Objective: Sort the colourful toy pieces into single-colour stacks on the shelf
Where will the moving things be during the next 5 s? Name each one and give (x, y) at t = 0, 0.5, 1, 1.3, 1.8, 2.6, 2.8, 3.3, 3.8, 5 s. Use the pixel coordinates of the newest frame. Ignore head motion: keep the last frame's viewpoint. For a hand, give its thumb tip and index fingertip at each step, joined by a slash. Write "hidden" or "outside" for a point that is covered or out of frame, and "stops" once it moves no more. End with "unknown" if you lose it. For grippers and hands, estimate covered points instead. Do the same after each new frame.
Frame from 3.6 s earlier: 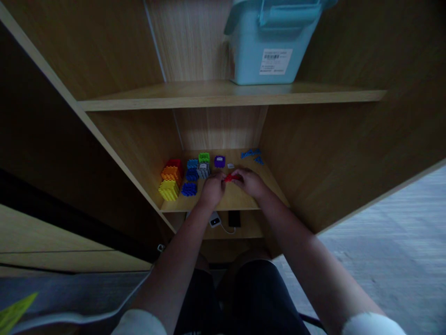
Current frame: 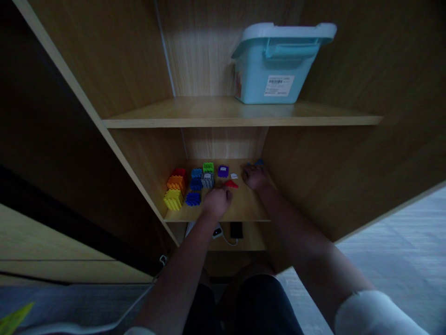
blue triangle tile: hidden hidden hidden hidden (250, 180) (254, 179) (244, 178) (240, 185) stops
blue triangle tile: (262, 171) (262, 171) (262, 171) (262, 171) hidden hidden hidden hidden (256, 180) (253, 179)
left hand: (228, 192)/(225, 194) (228, 193)/(226, 195) (234, 197)/(231, 201) stops
right hand: (244, 172)/(243, 168) (243, 185)/(242, 184) (236, 192)/(235, 190) (233, 191)/(233, 189) (244, 180)/(253, 176) (256, 181)/(258, 176) (244, 182)/(244, 175) (251, 177)/(251, 176) (260, 183)/(256, 175) (253, 180)/(259, 177)

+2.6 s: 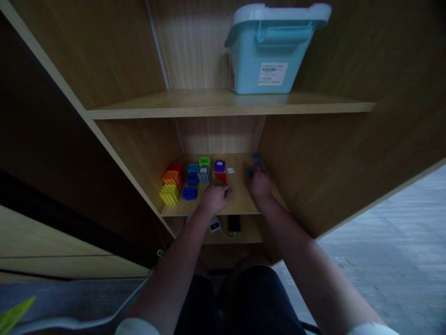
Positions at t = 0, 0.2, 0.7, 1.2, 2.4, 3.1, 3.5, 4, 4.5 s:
blue triangle tile: (249, 173) (240, 172) (236, 179) stops
blue triangle tile: hidden hidden hidden (252, 174) (249, 173) (248, 173) (249, 173) (236, 175) (235, 176)
right hand: (252, 175)/(255, 170) (240, 176)/(240, 170) (247, 171)/(247, 170) (257, 177)/(252, 169) (249, 175)/(256, 171) (248, 175)/(255, 170) (250, 175)/(255, 168) (239, 178)/(242, 171) (238, 180)/(240, 175)

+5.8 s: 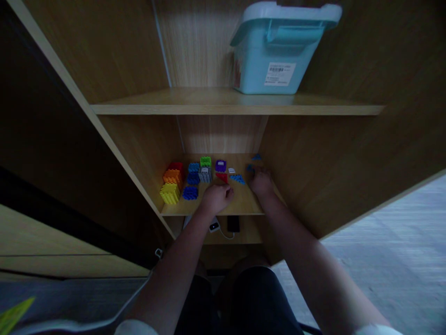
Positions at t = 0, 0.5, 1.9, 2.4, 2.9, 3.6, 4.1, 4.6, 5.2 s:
blue triangle tile: (251, 168) hidden (251, 174) (252, 175) (253, 175) (238, 175) stops

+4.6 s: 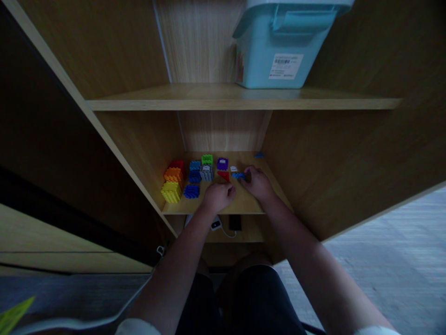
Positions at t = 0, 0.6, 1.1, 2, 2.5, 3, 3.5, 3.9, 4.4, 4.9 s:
blue triangle tile: (259, 154) (259, 154) (259, 154) hidden hidden (254, 168) stops

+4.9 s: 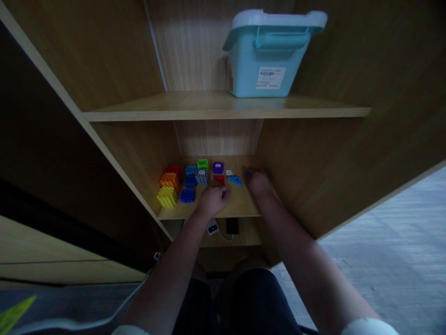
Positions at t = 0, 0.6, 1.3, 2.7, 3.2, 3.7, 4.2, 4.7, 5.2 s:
blue triangle tile: (248, 173) (245, 174) (240, 172) (233, 178) stops
right hand: (250, 176)/(247, 173) (247, 176)/(248, 173) (244, 175)/(247, 175) (237, 182)/(236, 181) (236, 182)/(238, 178) (234, 183)/(238, 174) (235, 184)/(240, 174) stops

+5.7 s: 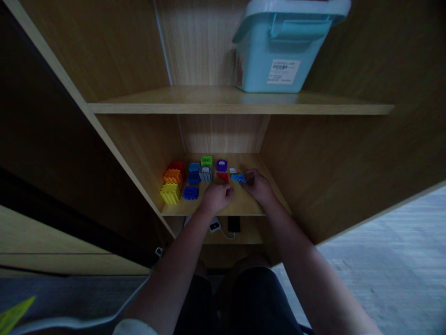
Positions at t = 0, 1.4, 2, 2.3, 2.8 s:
right hand: (243, 184)/(247, 174) (238, 182)/(246, 166) stops

